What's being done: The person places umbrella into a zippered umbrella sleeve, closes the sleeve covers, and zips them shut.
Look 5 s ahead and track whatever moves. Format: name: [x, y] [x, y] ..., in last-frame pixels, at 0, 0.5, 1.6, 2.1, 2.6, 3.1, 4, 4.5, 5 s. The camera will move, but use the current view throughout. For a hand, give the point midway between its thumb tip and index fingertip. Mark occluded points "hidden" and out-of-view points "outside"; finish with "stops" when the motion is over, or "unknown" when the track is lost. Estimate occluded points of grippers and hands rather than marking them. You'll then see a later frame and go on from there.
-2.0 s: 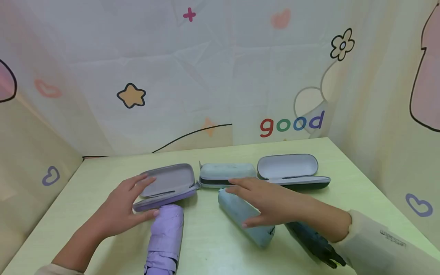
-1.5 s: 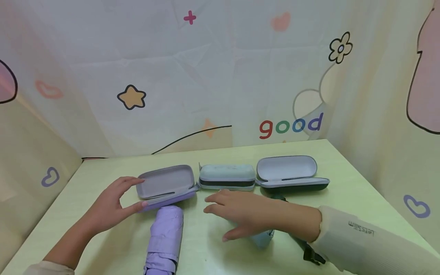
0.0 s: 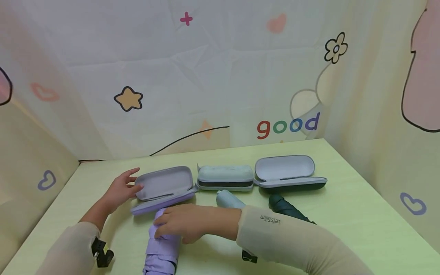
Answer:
purple folded umbrella: [163, 244] [163, 246] [172, 242] [170, 217] [171, 197] [167, 202] [168, 206] [165, 207] [165, 209]
right hand: [176, 230] [169, 233] [184, 228] [183, 205] [184, 189] [180, 194] [188, 190] [188, 196] [200, 172]

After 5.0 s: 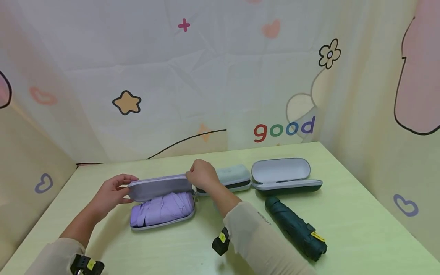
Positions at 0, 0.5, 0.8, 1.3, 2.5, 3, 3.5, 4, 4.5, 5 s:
purple zippered umbrella case: [162, 200] [161, 203] [161, 207] [162, 211] [163, 214] [165, 209] [165, 210] [163, 199] [172, 175] [174, 172]
left hand: [144, 181] [144, 186] [149, 193] [154, 206] [155, 211] [156, 200] [161, 190] [157, 163] [168, 176] [171, 176]
right hand: [197, 175] [189, 184] [188, 192] [190, 201] [186, 186] [184, 193] [178, 197] [178, 190] [186, 172] [195, 167]

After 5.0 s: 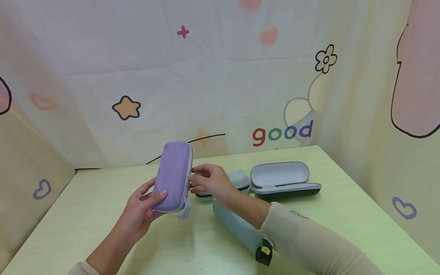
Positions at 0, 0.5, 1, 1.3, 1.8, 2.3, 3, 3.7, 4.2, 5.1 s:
purple zippered umbrella case: [173, 177] [172, 176] [176, 181] [179, 184] [182, 188] [179, 192] [176, 200] [179, 191] [165, 187] [167, 182]
left hand: [170, 181] [170, 181] [173, 185] [175, 187] [176, 190] [170, 193] [165, 192] [165, 191] [151, 180] [164, 180]
right hand: [194, 172] [193, 182] [204, 182] [208, 174] [215, 165] [217, 162] [214, 169] [212, 168] [201, 183] [200, 192]

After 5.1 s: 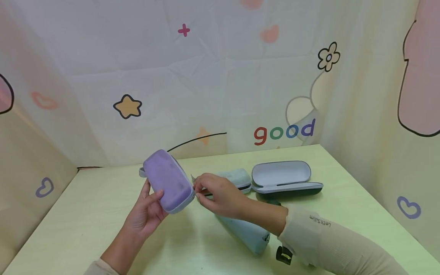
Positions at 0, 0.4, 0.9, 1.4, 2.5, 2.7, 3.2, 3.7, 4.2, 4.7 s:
purple zippered umbrella case: [168, 181] [172, 183] [178, 188] [185, 196] [181, 213] [181, 216] [180, 197] [179, 180] [179, 182] [177, 186]
left hand: [165, 178] [168, 179] [175, 183] [181, 189] [181, 201] [182, 201] [171, 189] [159, 180] [161, 179] [156, 179]
right hand: [201, 191] [203, 186] [205, 181] [209, 174] [210, 172] [210, 173] [215, 167] [217, 165] [216, 172] [219, 177]

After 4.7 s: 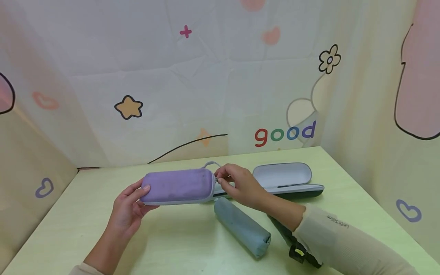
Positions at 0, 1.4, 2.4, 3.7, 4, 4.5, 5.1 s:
purple zippered umbrella case: [177, 187] [181, 200] [149, 195] hidden [134, 205] stops
left hand: [156, 180] [160, 186] [131, 186] unknown
right hand: [220, 178] [224, 185] [244, 199] [242, 213] [241, 214] [238, 212] [236, 212]

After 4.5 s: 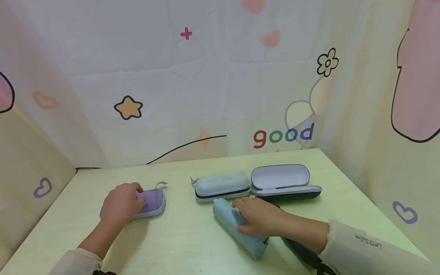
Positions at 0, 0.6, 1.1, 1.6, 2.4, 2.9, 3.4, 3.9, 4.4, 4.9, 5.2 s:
light blue folded umbrella: [241, 228] [241, 228] [241, 228] [242, 228] [240, 204] [230, 186] [226, 186] [226, 195] [227, 198] stops
left hand: [150, 192] [194, 188] [211, 184] [214, 184] [212, 171] [211, 170] stops
right hand: [236, 212] [235, 212] [232, 211] [235, 212] [234, 198] [228, 181] [225, 179] [225, 186] [225, 189] [227, 191] [229, 193]

